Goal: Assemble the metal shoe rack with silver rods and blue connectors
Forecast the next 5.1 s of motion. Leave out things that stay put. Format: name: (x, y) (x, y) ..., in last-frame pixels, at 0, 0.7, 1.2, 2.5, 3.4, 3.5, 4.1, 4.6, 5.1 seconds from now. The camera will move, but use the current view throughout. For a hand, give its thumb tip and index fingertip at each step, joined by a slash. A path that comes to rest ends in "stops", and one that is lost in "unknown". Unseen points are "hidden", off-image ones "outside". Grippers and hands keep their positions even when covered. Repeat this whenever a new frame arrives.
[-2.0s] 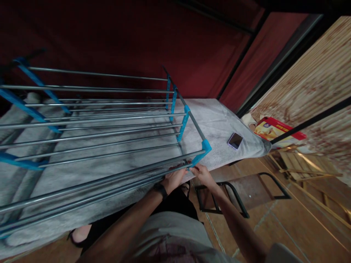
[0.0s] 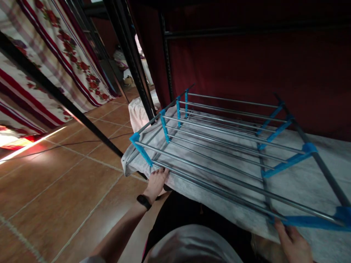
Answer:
right hand: (276, 223)/(276, 228) (272, 223)/(275, 228) (266, 220)/(268, 218) (265, 218)/(268, 226) (267, 229)/(273, 229) (254, 232)/(256, 225) (215, 190)/(207, 184) (212, 188)/(206, 183) (211, 188)/(206, 183)

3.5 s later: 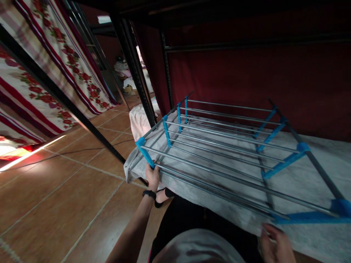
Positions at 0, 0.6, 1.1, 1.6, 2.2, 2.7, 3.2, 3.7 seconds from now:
left hand: (158, 163)/(154, 163) (156, 161)/(155, 163) (155, 161)/(154, 163) (155, 161)/(155, 163) (156, 162)/(155, 164) (156, 162)/(155, 164) (154, 170)/(154, 165) (156, 173)/(155, 172)
right hand: (259, 232)/(261, 225) (218, 192)/(210, 187) (215, 190)/(209, 185) (215, 190)/(209, 185) (215, 190)/(208, 185) (213, 190)/(207, 185) (210, 201)/(202, 192) (209, 195)/(202, 188)

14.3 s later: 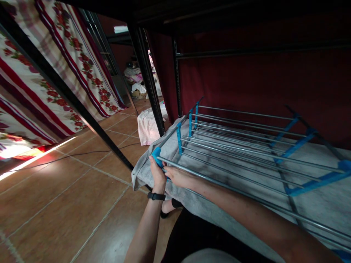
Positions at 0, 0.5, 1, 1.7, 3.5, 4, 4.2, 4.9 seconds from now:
metal shoe rack with blue connectors: (230, 157) (229, 157) (229, 157) (230, 156) (229, 157) (236, 156) (238, 156) (248, 155)
right hand: (166, 172)/(163, 172) (165, 171)/(161, 168) (165, 170)/(160, 165) (165, 170)/(159, 164) (168, 168)/(164, 168) (168, 175)/(167, 164) unknown

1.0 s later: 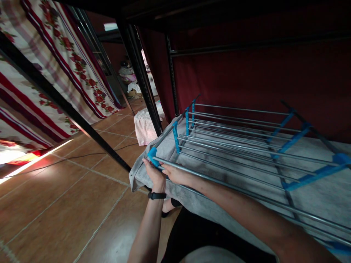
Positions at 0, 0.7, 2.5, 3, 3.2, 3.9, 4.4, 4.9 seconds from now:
metal shoe rack with blue connectors: (227, 154) (227, 154) (226, 154) (233, 153) (235, 153) (245, 152) stops
left hand: (143, 158)/(155, 158) (147, 156)/(156, 164) (150, 155)/(158, 162) unknown

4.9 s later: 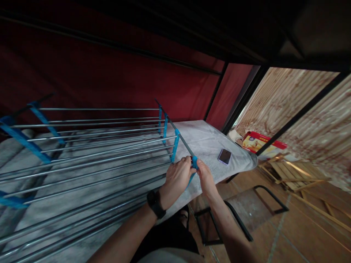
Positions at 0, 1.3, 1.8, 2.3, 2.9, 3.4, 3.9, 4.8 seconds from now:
metal shoe rack with blue connectors: (112, 159) (113, 158) (97, 161) (107, 160) (113, 160) stops
left hand: (193, 169)/(190, 164) (190, 168)/(191, 166) (174, 185)/(175, 172) unknown

